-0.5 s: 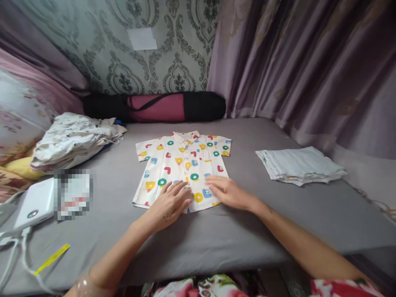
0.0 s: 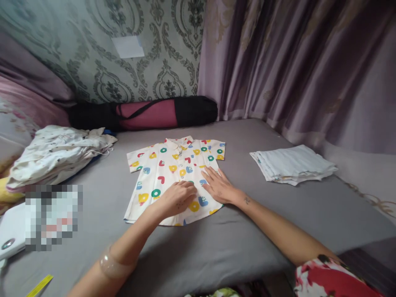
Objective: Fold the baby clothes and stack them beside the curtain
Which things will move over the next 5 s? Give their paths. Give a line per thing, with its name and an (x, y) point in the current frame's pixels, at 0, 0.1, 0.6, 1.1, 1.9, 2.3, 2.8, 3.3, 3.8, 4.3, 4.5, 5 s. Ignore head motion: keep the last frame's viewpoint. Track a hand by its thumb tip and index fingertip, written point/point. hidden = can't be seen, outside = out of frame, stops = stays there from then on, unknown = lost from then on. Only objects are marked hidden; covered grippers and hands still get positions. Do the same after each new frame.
right hand: (204, 184)/(202, 171) (204, 183)/(201, 170) (206, 185)/(204, 172) (224, 179)/(226, 181) (220, 183)/(223, 187) (214, 188)/(212, 188) (201, 204)/(204, 203) (198, 157)/(194, 154) (181, 149)/(184, 142) (182, 143)/(188, 137) (183, 145)/(189, 138) (178, 148)/(182, 142)

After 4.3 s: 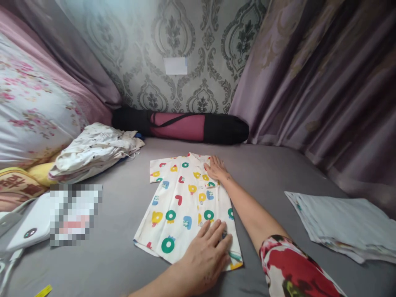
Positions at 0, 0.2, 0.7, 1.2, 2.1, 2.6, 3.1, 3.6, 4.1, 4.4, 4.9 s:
left hand: (228, 257)/(234, 238) (228, 259)/(233, 239) (228, 262)/(236, 247) (229, 261)/(236, 245) (229, 262)/(233, 248) (216, 243)/(220, 245) (207, 227)/(207, 232) (185, 204)/(185, 204) (158, 197)/(152, 198) (157, 202)/(150, 207) (156, 210)/(148, 216)
right hand: (205, 162)/(211, 156) (205, 164)/(212, 157) (200, 167)/(204, 159) (188, 165)/(190, 158) (206, 162)/(210, 156) (217, 194)/(220, 180) (216, 250)/(217, 221) (233, 218)/(234, 197) (209, 199)/(212, 184) (208, 189)/(210, 187) (157, 171)/(158, 172)

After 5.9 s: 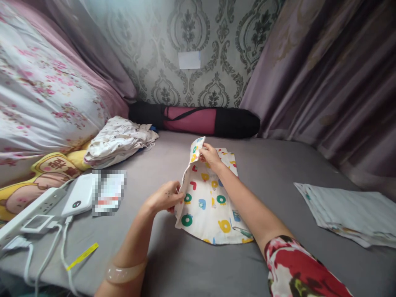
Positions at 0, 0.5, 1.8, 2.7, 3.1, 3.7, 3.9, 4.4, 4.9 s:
left hand: (185, 197)/(181, 196) (199, 189)/(191, 196) (207, 208)/(205, 190) (202, 203)/(203, 191) (201, 205)/(203, 192) (200, 196)/(201, 189) (190, 179)/(190, 177) (173, 174)/(176, 171) (171, 174)/(173, 172)
right hand: (199, 152)/(196, 146) (220, 160)/(222, 154) (193, 153)/(197, 147) (198, 153)/(202, 147) (205, 153)/(209, 147) (217, 153)/(223, 150) (213, 155)/(218, 149) (195, 168)/(198, 158) (180, 190)/(185, 175)

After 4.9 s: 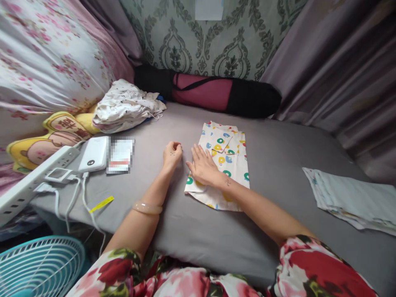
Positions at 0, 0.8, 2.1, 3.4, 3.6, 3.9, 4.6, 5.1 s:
white baby shirt with colorful letter print: (220, 165) (220, 165) (220, 165) (220, 165) (220, 165) (220, 165) (223, 166) (224, 155)
left hand: (180, 146)/(181, 144) (191, 184)/(187, 178) (212, 191)/(213, 174) (192, 198)/(199, 189) (191, 195)/(199, 190) (187, 191)/(199, 190) (191, 183)/(198, 181) (195, 168)/(194, 173)
right hand: (188, 161)/(193, 149) (247, 187)/(239, 177) (232, 201)/(230, 180) (253, 215)/(245, 202) (252, 214)/(244, 202) (256, 210)/(245, 201) (255, 199)/(242, 190) (253, 184)/(246, 184)

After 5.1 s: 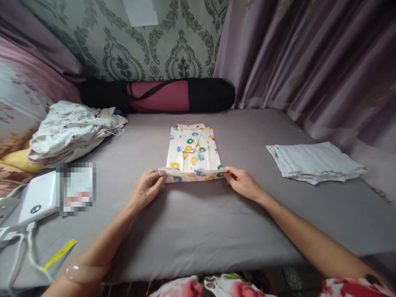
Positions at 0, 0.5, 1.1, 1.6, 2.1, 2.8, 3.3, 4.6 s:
left hand: (166, 177)/(167, 181) (172, 175)/(165, 183) (165, 176)/(162, 179) (192, 177)/(191, 163) (193, 181)/(193, 166) (191, 177)/(191, 164) (182, 174)/(183, 161) (182, 179)/(189, 173)
right hand: (224, 174)/(219, 176) (221, 169)/(220, 164) (224, 172)/(221, 167) (198, 183)/(193, 169) (197, 188)/(193, 172) (203, 178)/(196, 166) (209, 175)/(205, 162) (224, 175)/(209, 163)

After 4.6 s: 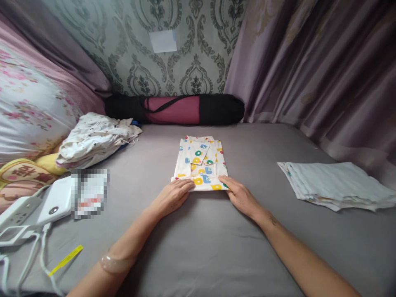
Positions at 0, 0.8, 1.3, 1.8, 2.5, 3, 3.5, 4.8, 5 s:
white baby shirt with colorful letter print: (200, 164) (202, 164) (201, 164) (201, 162) (202, 166) (203, 164) (201, 191) (201, 176) (201, 175)
left hand: (188, 192)/(196, 186) (175, 182)/(180, 176) (173, 183)/(179, 178) (172, 179)/(179, 177) (174, 180)/(177, 177) (175, 179)/(175, 180) (167, 213)/(172, 209) (175, 168)/(177, 172) (176, 167)/(177, 170)
right hand: (231, 191)/(216, 177) (236, 188)/(220, 174) (236, 191)/(219, 176) (236, 189)/(220, 176) (230, 184)/(219, 177) (237, 185)/(223, 179) (247, 214)/(228, 209) (223, 165)/(222, 170) (224, 164)/(222, 166)

